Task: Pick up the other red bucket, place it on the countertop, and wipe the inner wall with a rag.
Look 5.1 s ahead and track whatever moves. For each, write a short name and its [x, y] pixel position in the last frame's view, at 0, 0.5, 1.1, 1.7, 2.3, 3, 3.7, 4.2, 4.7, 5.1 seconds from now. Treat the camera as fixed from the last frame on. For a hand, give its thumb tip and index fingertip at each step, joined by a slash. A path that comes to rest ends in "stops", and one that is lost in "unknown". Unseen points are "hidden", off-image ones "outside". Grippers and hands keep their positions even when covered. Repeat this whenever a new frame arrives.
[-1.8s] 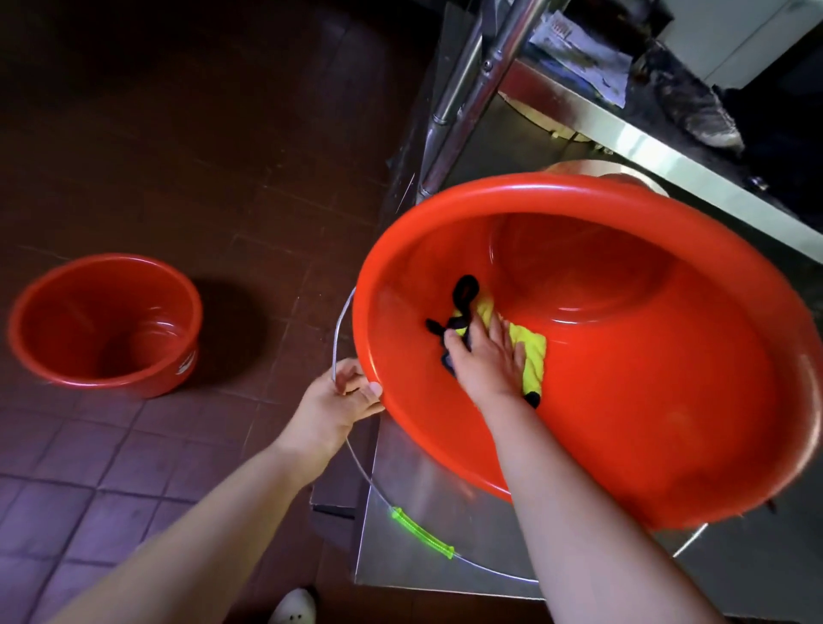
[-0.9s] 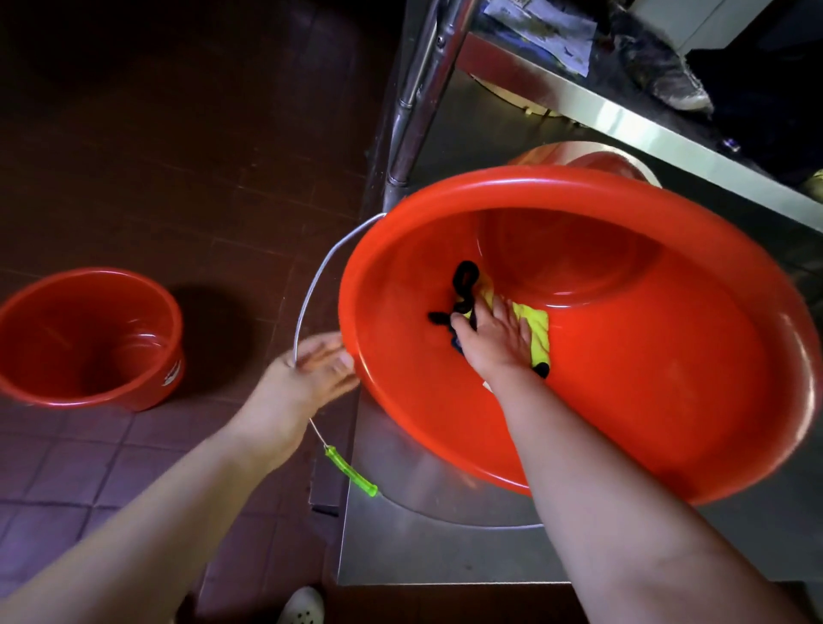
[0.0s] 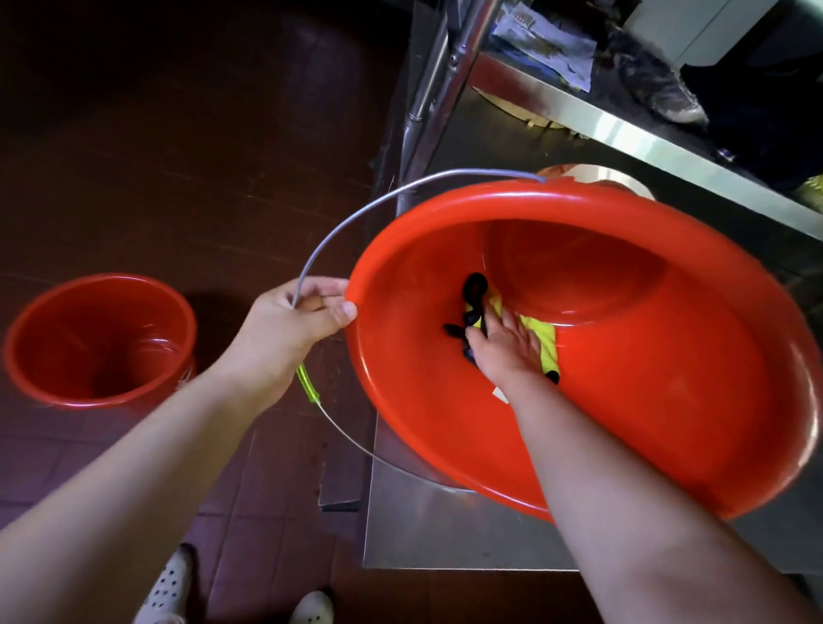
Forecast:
red bucket with green handle grip: [581, 345] [588, 364] [592, 372] [580, 377] [599, 408] [598, 392] [568, 368] [546, 333] [543, 338] [558, 351]
yellow rag with black trim: [508, 335] [431, 394] [519, 349] [508, 376] [485, 399] [524, 356] [476, 390] [464, 362] [459, 357] [494, 338]
left hand: [355, 310]/[356, 291] [363, 347]/[360, 336] [372, 362]/[364, 351] [369, 324]/[362, 311] [405, 366]/[394, 347] [397, 370]/[390, 323] [375, 351]/[373, 312] [357, 378]/[354, 364] [347, 327]/[342, 309] [370, 399]/[366, 368]
right hand: [472, 327]/[485, 300] [387, 409]/[402, 356] [484, 343]/[493, 315] [475, 375]/[478, 338] [446, 402]/[457, 357] [494, 351]/[499, 321] [444, 399]/[437, 356] [418, 367]/[428, 325] [427, 365]/[428, 324] [457, 334]/[466, 301]

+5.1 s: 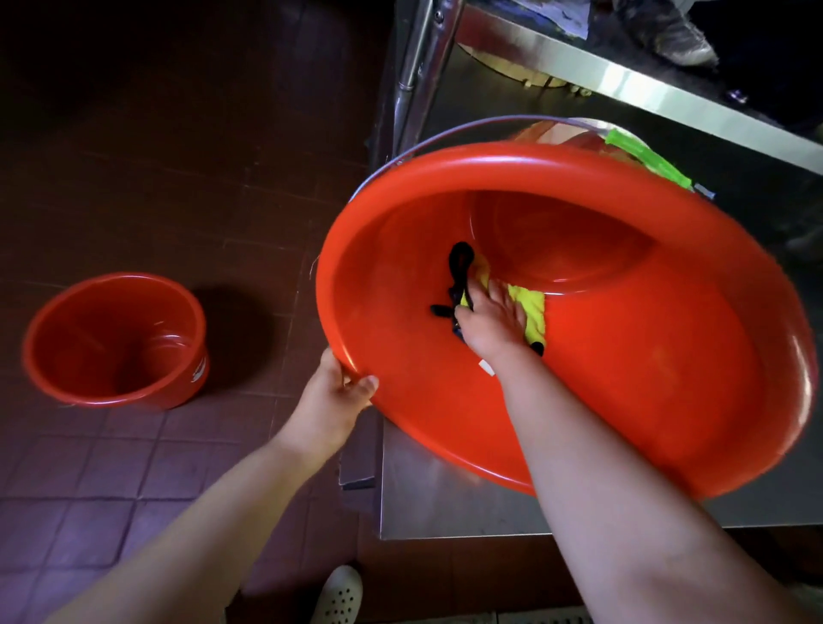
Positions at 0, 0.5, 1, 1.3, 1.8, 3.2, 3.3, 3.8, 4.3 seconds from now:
red bucket with green handle grip: [563, 315] [591, 335] [590, 323] [603, 340] [546, 304] [557, 314] [557, 313] [567, 314] [569, 331]
yellow rag with black trim: [499, 309] [456, 376] [513, 312] [465, 361] [486, 320] [460, 323] [436, 353] [479, 315] [439, 364]
left hand: [375, 376]/[369, 346] [375, 355]/[372, 335] [388, 365]/[385, 340] [384, 370]/[383, 350] [325, 321]/[328, 287] [361, 402]/[350, 364] [360, 404]/[351, 369] [340, 353]/[331, 335] [359, 410]/[353, 380]
right hand: [460, 307]/[468, 273] [422, 386]/[425, 339] [478, 310]/[485, 277] [421, 366]/[434, 325] [449, 330]/[443, 291] [420, 331]/[436, 283] [389, 365]/[402, 315] [447, 319]/[451, 285] [393, 370]/[410, 327]

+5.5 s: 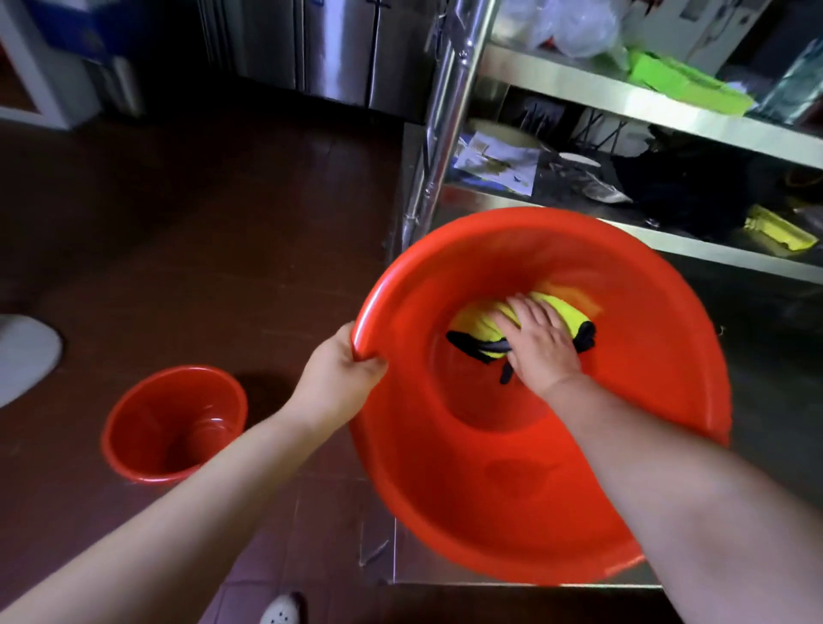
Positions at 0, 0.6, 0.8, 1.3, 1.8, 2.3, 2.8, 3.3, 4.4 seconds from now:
red bucket with green handle grip: [540, 392] [485, 331] [484, 337] [489, 335] [476, 324] [479, 327] [477, 324] [489, 315] [473, 322]
yellow rag with black trim: [521, 327] [453, 341] [452, 355] [473, 309] [451, 333] [486, 308] [461, 346] [472, 301] [453, 311]
left hand: [382, 359]/[384, 340] [334, 349]/[339, 325] [357, 282]/[350, 276] [346, 319]/[344, 313] [331, 322]/[324, 310] [335, 326]/[329, 320] [336, 330]/[335, 318] [345, 327]/[343, 317] [340, 302]/[334, 299]
right hand: [516, 349]/[495, 314] [433, 354]/[417, 337] [427, 372]/[414, 354] [462, 337]/[452, 300] [456, 368]/[416, 330] [492, 344]/[463, 294] [449, 369]/[430, 350] [455, 323]/[455, 284] [446, 327]/[427, 301]

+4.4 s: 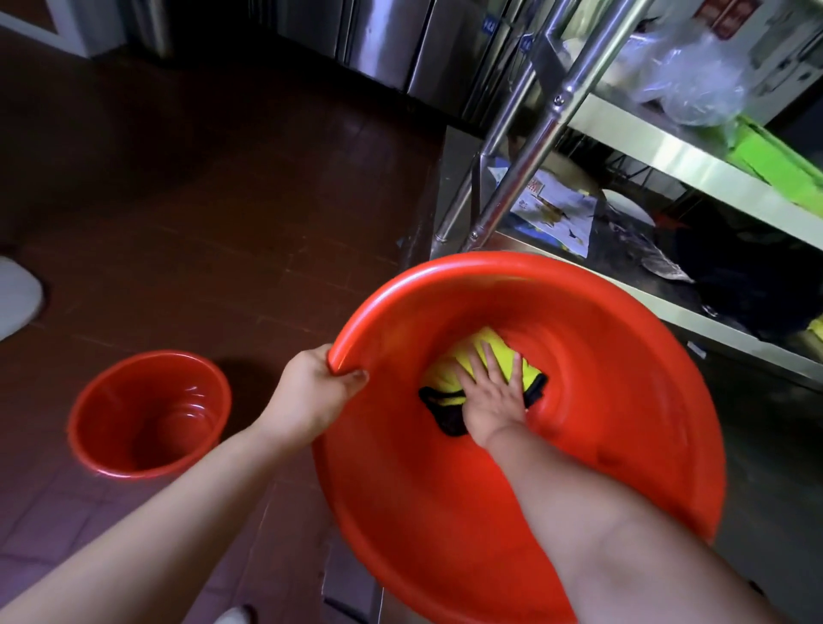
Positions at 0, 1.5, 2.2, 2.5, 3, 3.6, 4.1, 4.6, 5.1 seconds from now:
red bucket with green handle grip: [519, 435] [544, 441] [573, 452] [574, 458] [568, 470] [564, 472] [538, 440] [580, 495] [560, 451]
yellow rag with black trim: [481, 378] [522, 340] [556, 296] [516, 299] [590, 307] [607, 307] [637, 305] [642, 335] [677, 336]
left hand: [364, 373]/[358, 371] [413, 347]/[409, 351] [434, 364]/[438, 365] [438, 361]/[431, 367] [444, 361]/[441, 363] [497, 333]/[504, 267] [449, 328]/[454, 317] [526, 341]/[528, 275] [488, 303]/[483, 303]
right hand: [470, 395]/[453, 360] [534, 407]/[555, 331] [506, 326]/[537, 245] [504, 348]/[503, 284] [555, 336]/[594, 271] [587, 318]/[603, 261] [625, 324]/[672, 277] [640, 342]/[664, 284] [675, 363]/[731, 316]

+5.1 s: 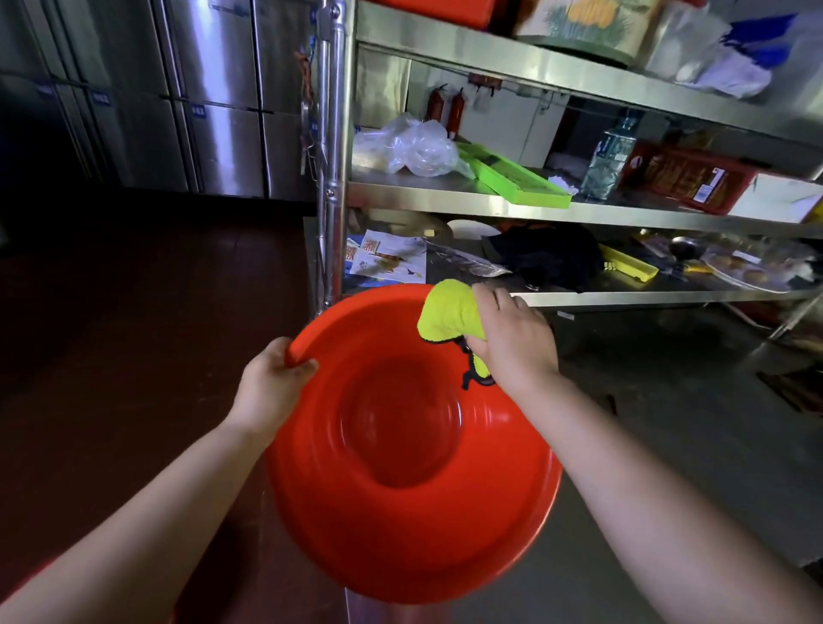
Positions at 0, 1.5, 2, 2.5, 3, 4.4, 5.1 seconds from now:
red bucket with green handle grip: [414, 444] [385, 385] [402, 425] [415, 445] [446, 522] [425, 495] [426, 514]
yellow rag with black trim: [460, 322] [485, 395] [582, 467] [594, 490] [522, 497] [514, 541] [437, 437]
left hand: [314, 357]/[309, 358] [294, 385]/[272, 382] [366, 400]/[325, 360] [408, 388]/[401, 369] [413, 386]/[382, 366] [378, 359]/[382, 370] [407, 341]/[389, 347]
right hand: [469, 340]/[483, 295] [487, 403]/[511, 360] [597, 482]/[617, 430] [607, 505]/[616, 447] [534, 510]/[502, 446] [502, 571]/[472, 485] [419, 431]/[417, 371]

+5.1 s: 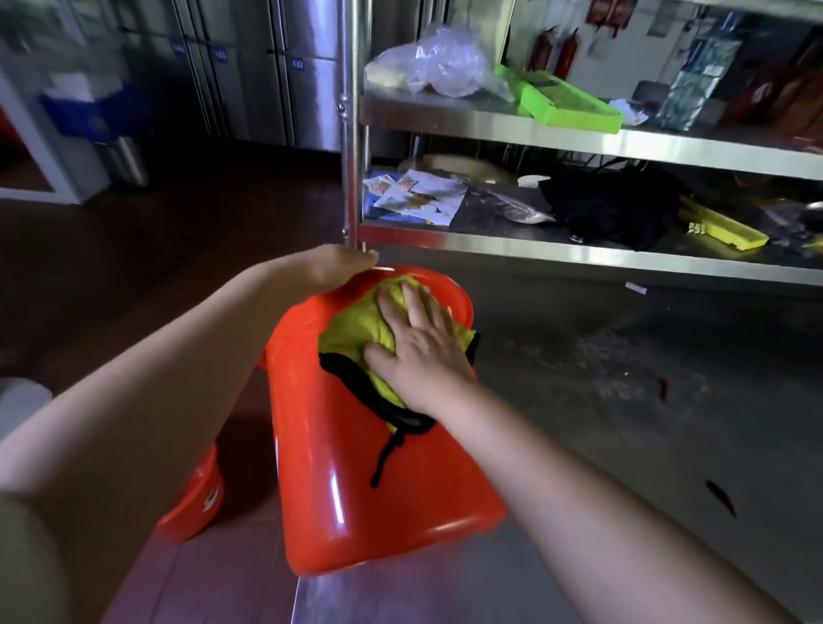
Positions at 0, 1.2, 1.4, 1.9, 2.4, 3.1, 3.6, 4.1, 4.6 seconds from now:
red bucket with green handle grip: [375, 431] [398, 422] [389, 415] [378, 436] [335, 431] [346, 443] [304, 448] [344, 434] [335, 435]
yellow rag with black trim: [388, 354] [377, 364] [406, 443] [366, 378] [383, 459] [300, 399] [400, 476] [322, 391] [428, 459]
left hand: [379, 256]/[369, 265] [359, 274]/[358, 295] [366, 277]/[365, 293] [327, 287]/[335, 300] [244, 324]/[240, 371] [237, 329]/[260, 372] [200, 364]/[219, 394] [242, 337]/[245, 360] [207, 389]/[234, 397]
right hand: [366, 341]/[381, 285] [333, 376]/[380, 297] [363, 462]/[412, 371] [315, 370]/[394, 305] [343, 469]/[398, 370] [231, 417]/[282, 316] [364, 500]/[377, 392] [251, 406]/[290, 312] [380, 468]/[409, 374]

